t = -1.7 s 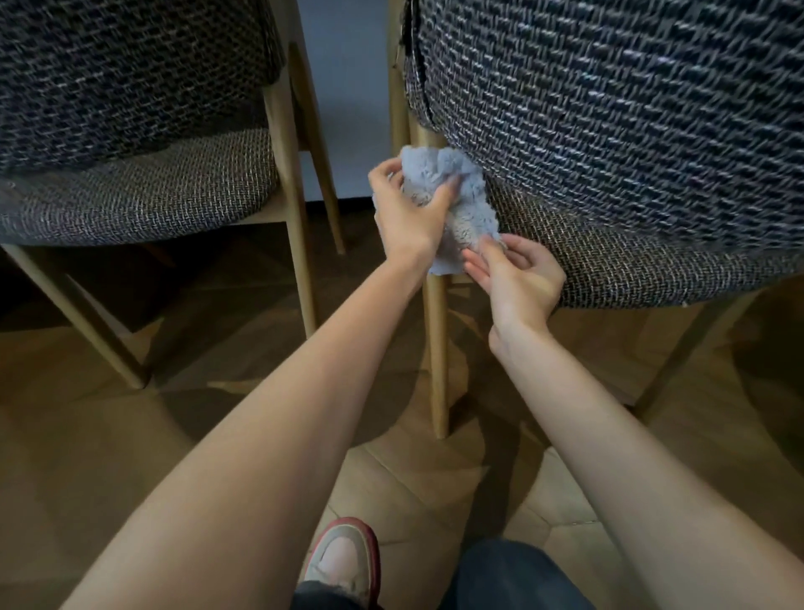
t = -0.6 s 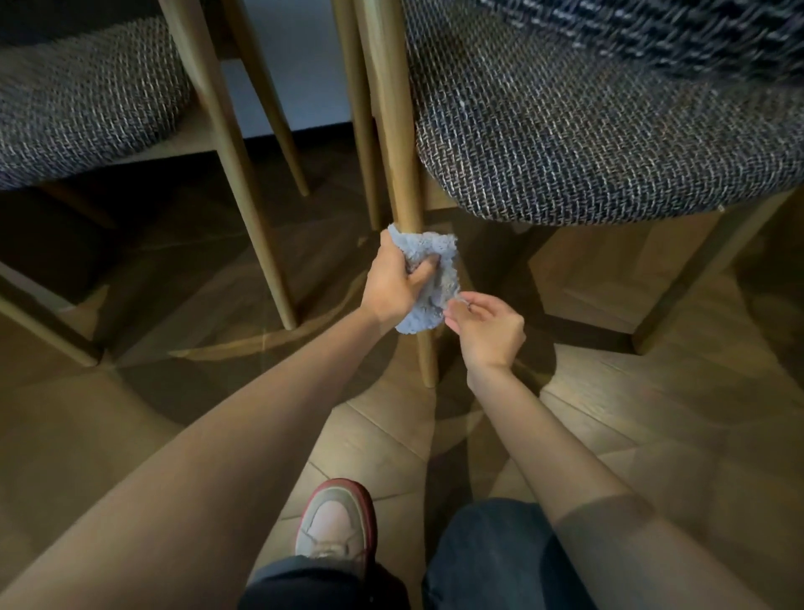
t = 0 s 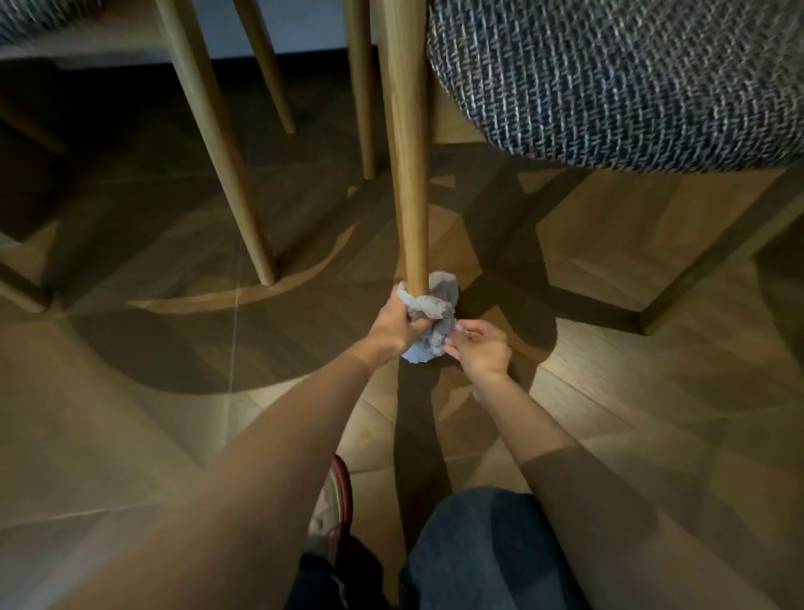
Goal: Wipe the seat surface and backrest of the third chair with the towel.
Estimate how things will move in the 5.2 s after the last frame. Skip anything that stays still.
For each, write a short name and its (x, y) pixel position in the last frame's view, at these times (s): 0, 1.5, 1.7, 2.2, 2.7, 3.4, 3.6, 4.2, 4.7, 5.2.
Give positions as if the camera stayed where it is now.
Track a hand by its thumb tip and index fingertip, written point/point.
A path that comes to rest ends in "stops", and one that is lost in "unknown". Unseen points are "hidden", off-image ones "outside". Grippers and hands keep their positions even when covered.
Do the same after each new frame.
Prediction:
light grey towel: (430, 317) (643, 284) outside outside outside outside outside outside outside (698, 288)
left hand: (430, 320)/(418, 290) (658, 204)/(641, 200) outside outside (800, 158)/outside outside outside outside outside outside
right hand: (449, 340)/(452, 331) (673, 265)/(669, 235) outside outside outside outside outside outside (800, 154)/outside (726, 267)/(716, 252)

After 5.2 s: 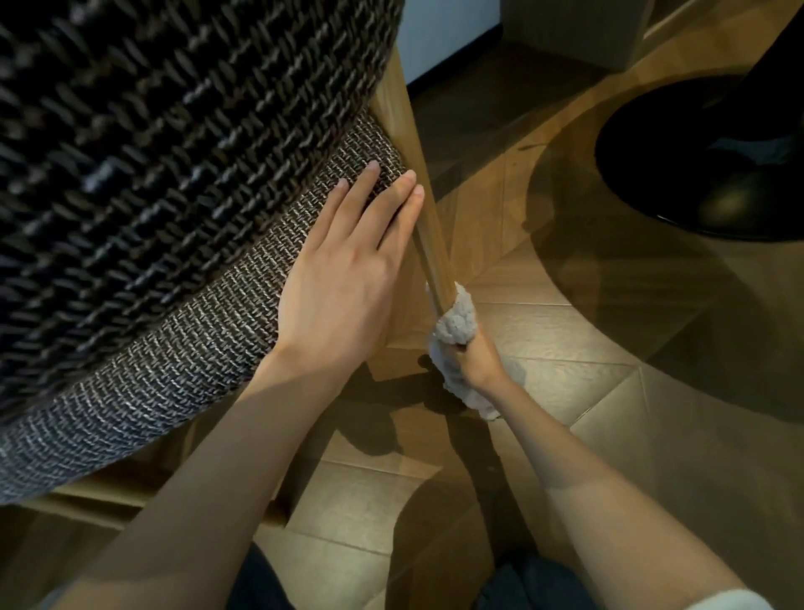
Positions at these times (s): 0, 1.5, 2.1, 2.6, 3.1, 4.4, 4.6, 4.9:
light grey towel: (455, 347) hidden hidden hidden hidden (363, 68) outside outside

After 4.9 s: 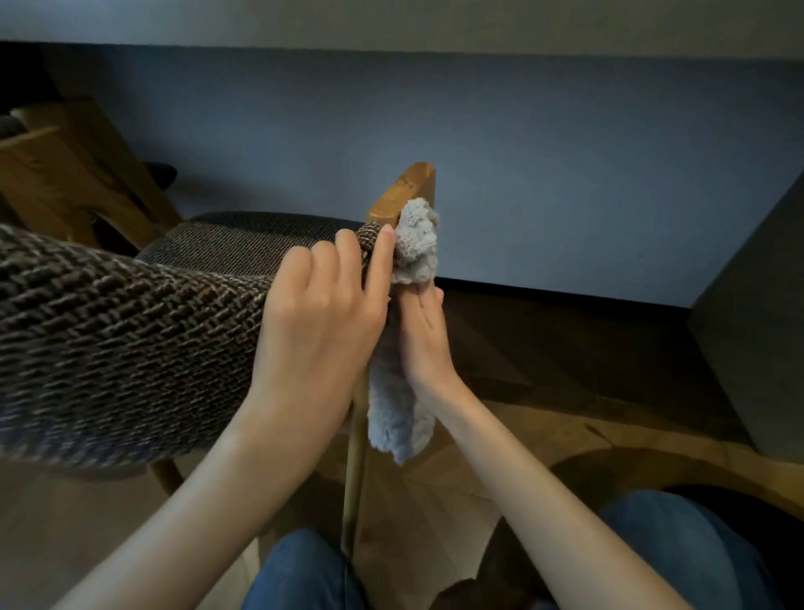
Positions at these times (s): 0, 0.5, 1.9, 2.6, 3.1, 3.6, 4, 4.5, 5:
light grey towel: (397, 327) (381, 427) (358, 514) (387, 517) (415, 294) (407, 350) (398, 380) (405, 396) (423, 287)
left hand: (364, 285)/(373, 229) (326, 368)/(355, 314) (325, 447)/(331, 396) (344, 375)/(342, 339) (339, 379)/(336, 344) (337, 383)/(335, 351) (334, 383)/(333, 351) (335, 384)/(333, 354) (342, 388)/(341, 357)
right hand: (399, 276)/(391, 243) (386, 370)/(373, 357) (374, 476)/(376, 450) (402, 458)/(390, 456) (435, 280)/(433, 266) (428, 324)/(422, 317) (427, 341)/(428, 342) (425, 354)/(410, 370) (427, 282)/(435, 276)

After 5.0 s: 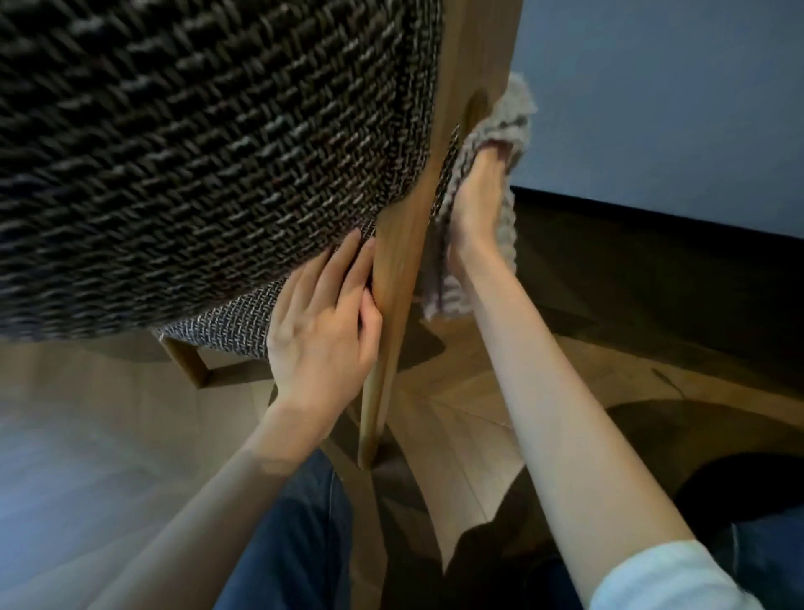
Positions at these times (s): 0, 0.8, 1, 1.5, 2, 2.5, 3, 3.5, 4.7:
light grey towel: (484, 163) (443, 235) (414, 328) (439, 345) (485, 404) hidden hidden hidden outside
left hand: (358, 283)/(359, 242) (338, 333)/(351, 285) (335, 337)/(349, 287) (350, 317)/(361, 291) (367, 370)/(356, 300) unknown
right hand: (491, 151)/(502, 150) (419, 264)/(410, 232) (399, 335)/(392, 321) (453, 256)/(444, 267) (493, 320)/(502, 327) unknown

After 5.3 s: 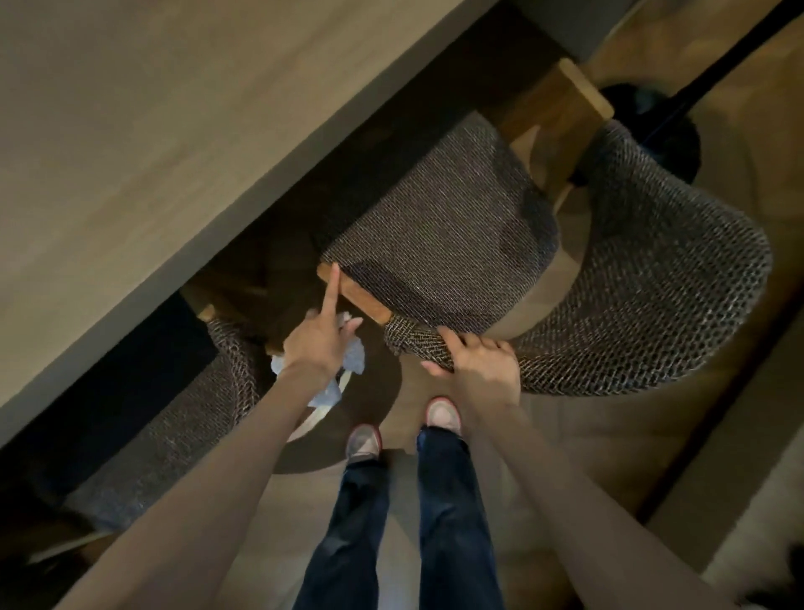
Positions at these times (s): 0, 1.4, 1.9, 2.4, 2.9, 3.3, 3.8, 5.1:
light grey towel: (337, 365) (462, 362) (427, 342) (414, 337) (417, 322) (455, 295) (435, 285) (423, 272)
wooden chair with woven grey upholstery: (515, 252) (480, 309) stops
left hand: (356, 314)/(329, 264) (466, 325)/(462, 307) (427, 319)/(418, 313) (390, 305)/(390, 304) (377, 282)/(374, 279) (468, 279)/(458, 240) (437, 268)/(406, 231) (407, 279)/(386, 254)
right hand: (426, 366)/(450, 341) (484, 373)/(481, 343) (434, 327)/(436, 324) (424, 330)/(425, 330) (448, 322)/(446, 312) (486, 305)/(485, 297) (454, 299)/(455, 294) (425, 292)/(419, 276)

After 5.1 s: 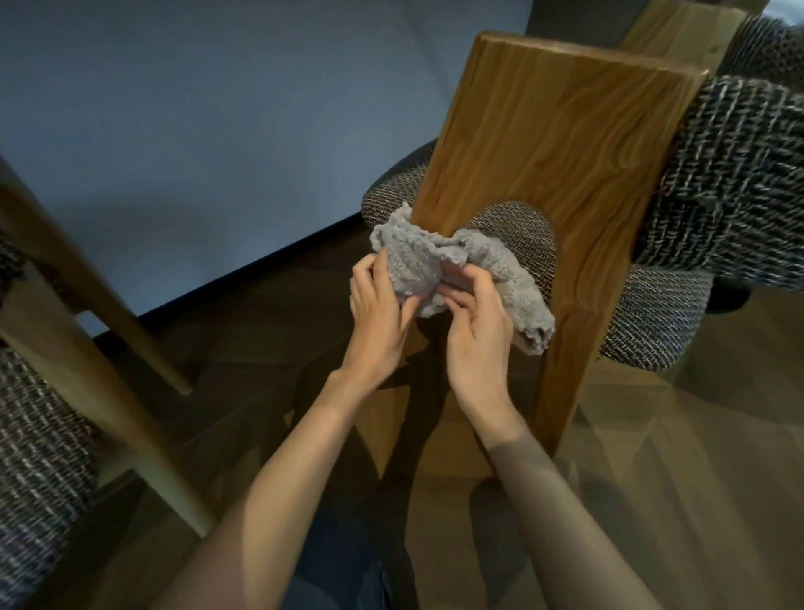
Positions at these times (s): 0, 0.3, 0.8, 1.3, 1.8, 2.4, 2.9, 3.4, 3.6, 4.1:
light grey towel: (455, 267) (442, 304) (391, 331) (389, 336) (430, 270) (594, 282) (569, 289) (581, 346) (552, 381) (537, 463)
left hand: (423, 291)/(386, 245) (406, 316)/(393, 279) (389, 352)/(383, 330) (388, 356)/(374, 339) (417, 287)/(404, 256) (576, 286)/(547, 231) (535, 292)/(508, 262) (546, 344)/(533, 304) (538, 390)/(534, 360) (526, 462)/(534, 452)
right hand: (460, 300)/(450, 262) (436, 333)/(427, 300) (396, 350)/(386, 341) (389, 354)/(384, 340) (448, 299)/(436, 299) (619, 311)/(637, 308) (588, 316)/(616, 293) (586, 376)/(610, 355) (571, 409)/(580, 382) (549, 474)/(541, 457)

